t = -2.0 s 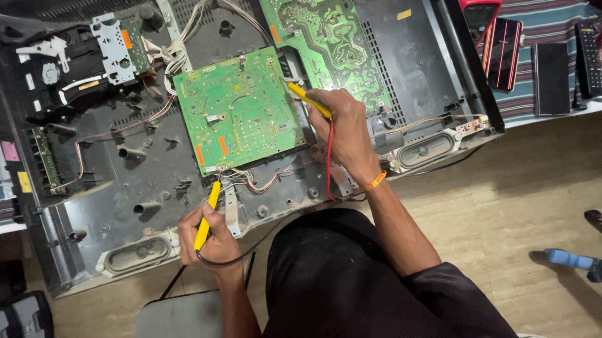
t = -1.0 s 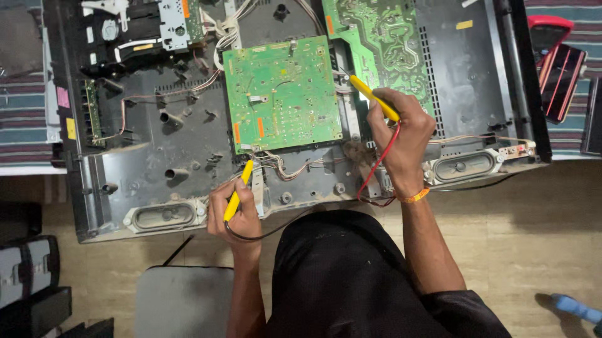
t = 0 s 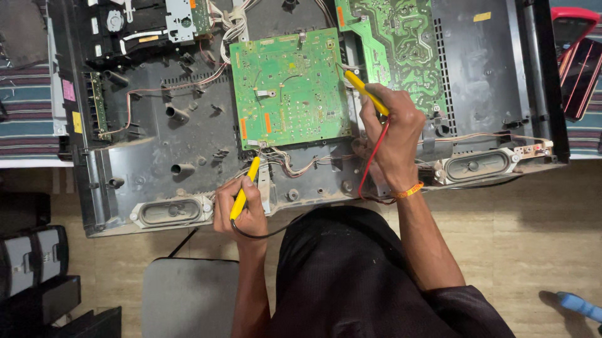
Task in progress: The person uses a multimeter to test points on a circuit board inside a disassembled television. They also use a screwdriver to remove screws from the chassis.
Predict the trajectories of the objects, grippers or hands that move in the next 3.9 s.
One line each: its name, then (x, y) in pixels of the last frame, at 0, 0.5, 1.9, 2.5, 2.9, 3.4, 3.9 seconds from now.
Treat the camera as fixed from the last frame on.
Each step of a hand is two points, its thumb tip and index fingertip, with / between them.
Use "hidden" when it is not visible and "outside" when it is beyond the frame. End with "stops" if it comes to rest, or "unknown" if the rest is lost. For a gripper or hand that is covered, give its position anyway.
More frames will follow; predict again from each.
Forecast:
yellow multimeter probe with red lead: (366, 92) (367, 93) (390, 140) (405, 121) stops
right hand: (366, 98)/(371, 86) (368, 100)/(373, 86) (387, 147)/(391, 139) (404, 128)/(407, 116) (402, 126)/(406, 114) (404, 128)/(406, 113) (406, 123)/(406, 115)

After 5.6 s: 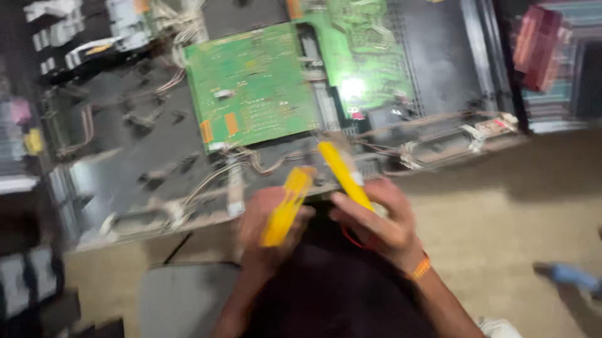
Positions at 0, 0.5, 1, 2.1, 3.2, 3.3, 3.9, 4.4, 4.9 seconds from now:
yellow multimeter probe with red lead: (344, 177) hidden hidden (453, 188) (458, 183) (454, 188) (445, 198) stops
yellow multimeter probe with black lead: (286, 207) hidden hidden (458, 197) (463, 195) (458, 199) (449, 209) stops
left hand: (302, 217)/(298, 208) (298, 172)/(288, 159) (39, 137)/(40, 151) (45, 156)/(59, 147) (18, 106)/(47, 105) (18, 98)/(45, 97) (28, 82)/(36, 84) (26, 84)/(36, 83) (35, 95)/(30, 89)
right hand: (341, 216)/(344, 202) (455, 155)/(456, 134) (519, 105)/(525, 96) (462, 184)/(466, 179) (459, 186)/(461, 180) (454, 190)/(458, 184) (445, 200)/(449, 194) stops

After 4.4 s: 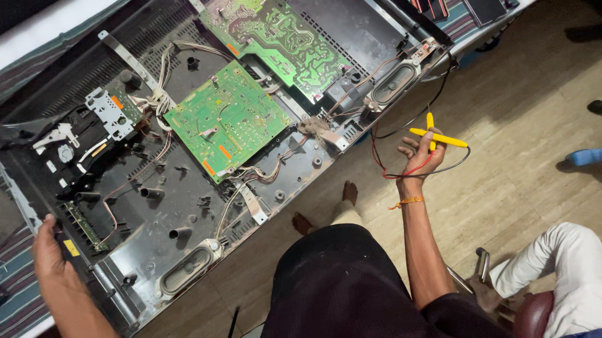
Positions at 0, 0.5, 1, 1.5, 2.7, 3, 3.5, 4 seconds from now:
left hand: (50, 205)/(57, 201) (59, 211)/(55, 208) (58, 209)/(59, 204) (58, 210)/(67, 215) (56, 206)/(57, 235) (60, 205)/(69, 240) (68, 209)/(77, 248) (80, 220)/(74, 255)

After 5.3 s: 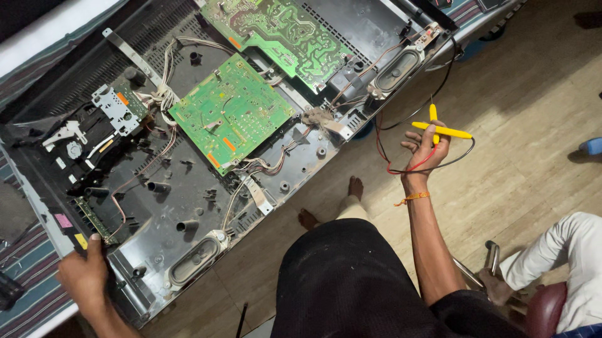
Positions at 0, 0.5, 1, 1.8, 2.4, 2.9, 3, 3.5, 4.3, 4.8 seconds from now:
yellow multimeter probe with red lead: (435, 123) (437, 125) (438, 119) (428, 128) (434, 167) (298, 261) (261, 256) (206, 208) (230, 205) (251, 187)
yellow multimeter probe with black lead: (443, 131) (447, 133) (450, 124) (438, 133) (451, 184) (334, 286) (291, 281) (218, 222) (224, 218) (248, 199)
open television chassis with circuit boards: (242, 115) (243, 116) (246, 102) (247, 109) (243, 112) (246, 99) (245, 99) (237, 107) (219, 115) (213, 125)
left hand: (99, 229)/(87, 251) (96, 231)/(91, 246) (99, 219)/(99, 231) (100, 227)/(99, 240) (91, 233)/(93, 245) (91, 217)/(97, 230) (91, 216)/(101, 227) (103, 223)/(116, 229) (110, 234)/(122, 237) (127, 255)/(126, 239)
right hand: (434, 125)/(434, 120) (437, 126)/(438, 120) (440, 107)/(449, 104) (431, 123)/(436, 120) (433, 178)/(438, 177) (308, 290)/(301, 273) (275, 281)/(264, 268) (233, 220)/(198, 217) (247, 220)/(224, 202) (260, 200)/(257, 190)

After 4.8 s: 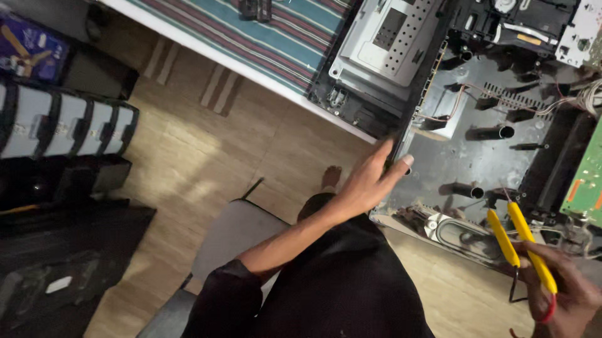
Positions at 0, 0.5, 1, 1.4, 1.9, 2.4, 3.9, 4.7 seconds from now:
yellow multimeter probe with red lead: (530, 244) (544, 245) (533, 243) (486, 241) outside outside outside hidden
yellow multimeter probe with black lead: (503, 238) (520, 240) (508, 239) (461, 235) (407, 228) (370, 185) outside hidden
open television chassis with circuit boards: (588, 164) outside outside (598, 185) (546, 180) (505, 156) stops
left hand: (409, 158)/(404, 134) (416, 166)/(409, 127) (409, 164)/(405, 131) (365, 164)/(365, 133) (276, 127)/(292, 125) (277, 164)/(284, 165) outside/(527, 336) (494, 223)/(485, 214)
right hand: (522, 261)/(528, 250) (547, 269)/(553, 251) (527, 266)/(536, 252) (472, 254)/(482, 240) outside outside outside outside

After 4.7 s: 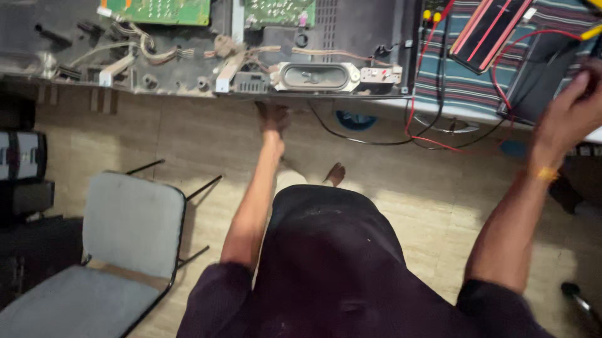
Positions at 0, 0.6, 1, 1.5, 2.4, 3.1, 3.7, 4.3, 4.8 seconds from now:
open television chassis with circuit boards: (174, 19) (174, 19) (174, 19) (174, 19) (174, 19) (174, 19) (174, 19) (232, 13) outside
wooden drawer with pink lining: hidden (248, 102) (243, 112) (245, 141) (233, 116) (233, 116) hidden hidden hidden
metal tweezers: hidden hidden hidden hidden (225, 148) (103, 62) outside outside outside
left hand: (268, 91)/(273, 90) (258, 81)/(234, 63) (248, 125)/(226, 133) (233, 165)/(226, 159) (208, 152)/(226, 154) (56, 79)/(70, 84) outside outside/(96, 5) (85, 22)/(135, 27)
right hand: (575, 67)/(573, 49) (294, 116)/(309, 104) (318, 154)/(330, 154) (302, 141)/(306, 132) (248, 135)/(258, 130) (108, 64)/(109, 51) outside outside outside

